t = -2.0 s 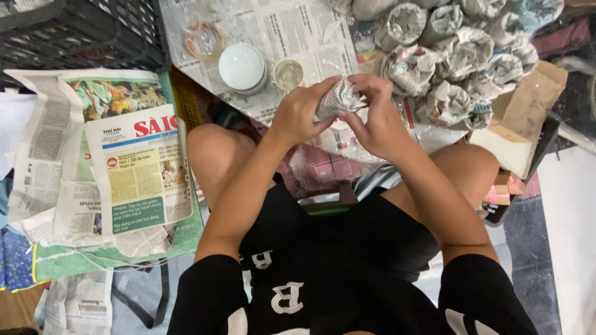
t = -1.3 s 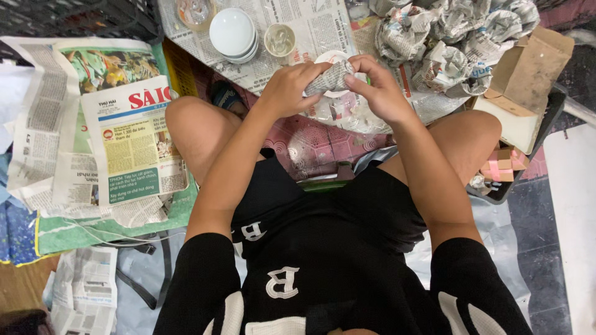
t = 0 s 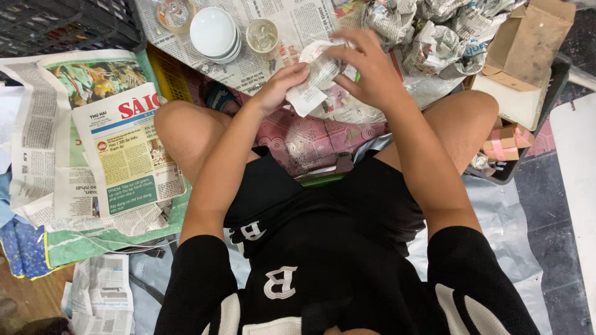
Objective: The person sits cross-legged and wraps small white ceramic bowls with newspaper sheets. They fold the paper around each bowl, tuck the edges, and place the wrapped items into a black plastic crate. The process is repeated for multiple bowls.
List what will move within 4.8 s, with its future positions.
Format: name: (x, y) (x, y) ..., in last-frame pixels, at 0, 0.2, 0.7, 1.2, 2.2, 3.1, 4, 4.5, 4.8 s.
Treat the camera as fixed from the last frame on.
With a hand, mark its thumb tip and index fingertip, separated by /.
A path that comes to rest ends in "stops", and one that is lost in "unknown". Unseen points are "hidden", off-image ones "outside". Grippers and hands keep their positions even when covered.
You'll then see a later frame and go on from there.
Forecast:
newspaper sheet with blue lettering: (313, 84) (311, 75) (309, 53) (307, 55) (319, 64) (295, 55) (335, 56) (386, 40) (410, 80)
small clear drinking glass: hidden hidden hidden hidden hidden hidden (281, 59) (291, 72) (294, 55)
left hand: (305, 68)/(317, 70) (289, 53)/(312, 62) (295, 51)/(303, 44) (290, 56)/(294, 40) (303, 61)/(305, 45) (263, 36)/(275, 31) (285, 50)/(298, 53) (298, 68)/(308, 68) (301, 70)/(293, 45)
right hand: (337, 74)/(330, 53) (338, 61)/(339, 55) (328, 59)/(324, 60) (329, 60)/(331, 47) (349, 41)/(344, 36) (318, 87)/(314, 88) (371, 50)/(392, 58) (466, 29)/(478, 33) (477, 28)/(499, 15)

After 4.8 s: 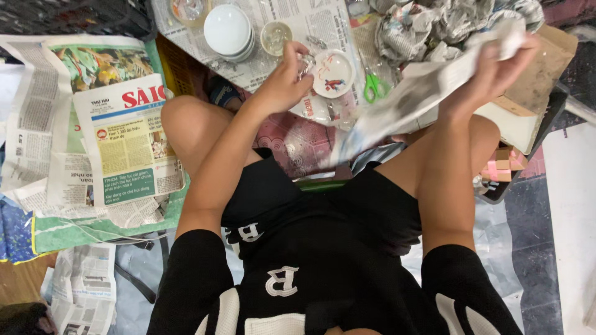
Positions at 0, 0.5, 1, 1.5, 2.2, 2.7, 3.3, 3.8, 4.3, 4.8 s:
newspaper sheet with blue lettering: (419, 93) (336, 136) (334, 124) (359, 85) (319, 90) (334, 80) (322, 97) (320, 90) (319, 89) (321, 72)
small clear drinking glass: (305, 61) (310, 51) (315, 39) (321, 26) hidden hidden hidden hidden hidden hidden
left hand: (312, 76)/(305, 51) (323, 17)/(331, 2) (314, 28)/(322, 19) (350, 111)/(339, 89) (287, 72)/(289, 68) (295, 88)/(287, 79) (285, 83)/(284, 74) (290, 95)/(289, 79) (261, 68)/(270, 80) (282, 69)/(277, 77)
right hand: (487, 48)/(509, 38) (363, 96)/(364, 85) (353, 96)/(355, 81) (373, 71)/(381, 63) (346, 75)/(361, 37) (367, 44)/(368, 40) (349, 63)/(351, 56) (366, 59)/(357, 69) (375, 62)/(354, 65) (342, 71)/(356, 34)

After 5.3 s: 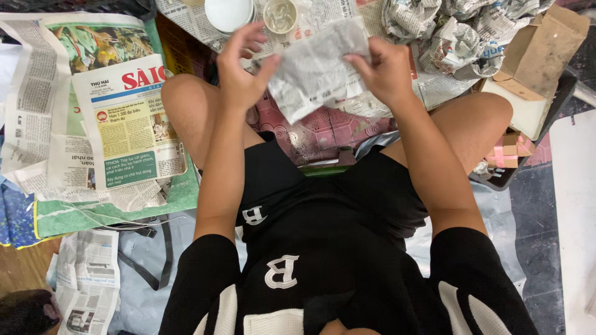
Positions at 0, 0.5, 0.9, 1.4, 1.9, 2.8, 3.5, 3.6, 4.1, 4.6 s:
newspaper sheet with blue lettering: (319, 69) (325, 96) (329, 88) (320, 96) (313, 59) (319, 56) (315, 74) (316, 83) (323, 88) (327, 76)
left hand: (278, 55)/(265, 30) (310, 78)/(302, 79) (306, 80)/(299, 79) (315, 81)/(309, 79) (295, 52)/(297, 49) (292, 57)/(294, 50) (283, 64)/(289, 60) (301, 70)/(299, 63) (311, 75)/(310, 71) (305, 68)/(300, 68)
right hand: (350, 56)/(366, 64) (342, 54)/(341, 53) (362, 38)/(362, 36) (342, 62)/(358, 62) (338, 66)/(357, 21) (343, 48)/(342, 44) (340, 65)/(340, 60) (330, 74)/(337, 65) (335, 58)/(338, 55) (352, 57)/(355, 51)

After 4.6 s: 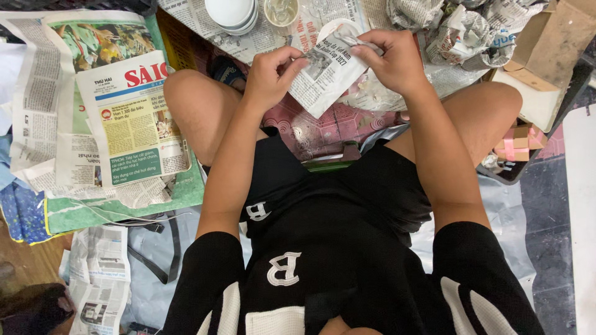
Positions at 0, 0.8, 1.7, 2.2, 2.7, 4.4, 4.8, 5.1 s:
newspaper sheet with blue lettering: (328, 71) (323, 57) (324, 69) (321, 63) (322, 67) hidden hidden hidden
left hand: (305, 63)/(301, 63) (299, 52)/(295, 58) (291, 61)/(302, 60) (294, 63)/(305, 53) (312, 68)/(311, 63) outside unknown
right hand: (354, 51)/(357, 44) (341, 51)/(343, 49) (355, 56)/(341, 62) (336, 59)/(332, 43) (335, 59)/(340, 54) (252, 109)/(234, 85) (262, 107)/(246, 85) (309, 80)/(298, 71)

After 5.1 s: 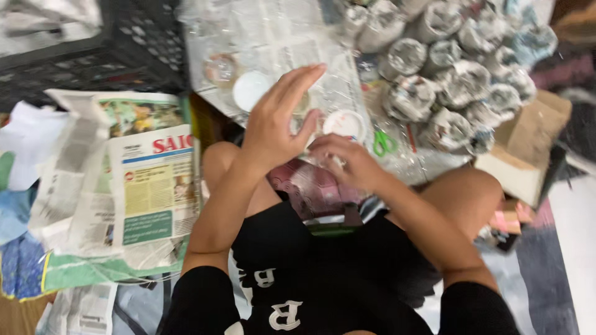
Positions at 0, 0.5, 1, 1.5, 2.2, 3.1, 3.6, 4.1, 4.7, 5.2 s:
newspaper sheet with red masthead: (411, 98) (411, 92) (375, 87) (327, 124) (310, 117) (326, 131) (328, 116) (326, 124) (253, 105) (285, 108)
left hand: (313, 108)/(315, 70) (361, 151)/(376, 129) (331, 121)/(334, 103) (314, 126)/(330, 115) (281, 104)/(321, 100) (288, 106)/(323, 105) (300, 107)/(310, 99) (308, 110)/(309, 104) (255, 93)/(258, 85) (278, 101)/(281, 89)
right hand: (324, 160)/(315, 153) (403, 109)/(414, 93) (371, 125)/(376, 115) (333, 157)/(345, 146) (322, 166)/(322, 149) (359, 116)/(369, 109) (337, 145)/(340, 140) (346, 144)/(341, 138) (345, 132)/(353, 126) (341, 134)/(343, 121)

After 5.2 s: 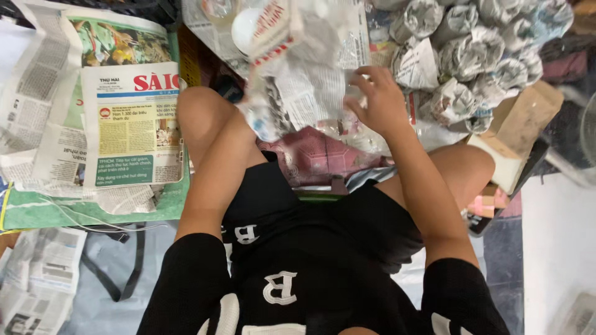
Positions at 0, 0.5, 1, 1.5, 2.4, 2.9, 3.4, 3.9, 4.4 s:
newspaper sheet with red masthead: (293, 70) (350, 128) (354, 118) (355, 106) (348, 102) (343, 94) (348, 103) (367, 106) (364, 133)
left hand: (290, 57)/(294, 44) (343, 112)/(348, 101) (334, 86)/(334, 76) (313, 60)/(314, 51) (321, 70)/(316, 67) (308, 57)/(306, 57) (318, 75)/(320, 70) (307, 88)/(324, 96) (314, 144)/(344, 104)
right hand: (351, 100)/(355, 86) (365, 112)/(370, 85) (380, 102)/(385, 81) (405, 75)/(398, 88) (392, 90)/(392, 80) (392, 91)/(390, 93) (390, 91)/(396, 80) (433, 77)/(427, 64) (400, 101)/(427, 73)

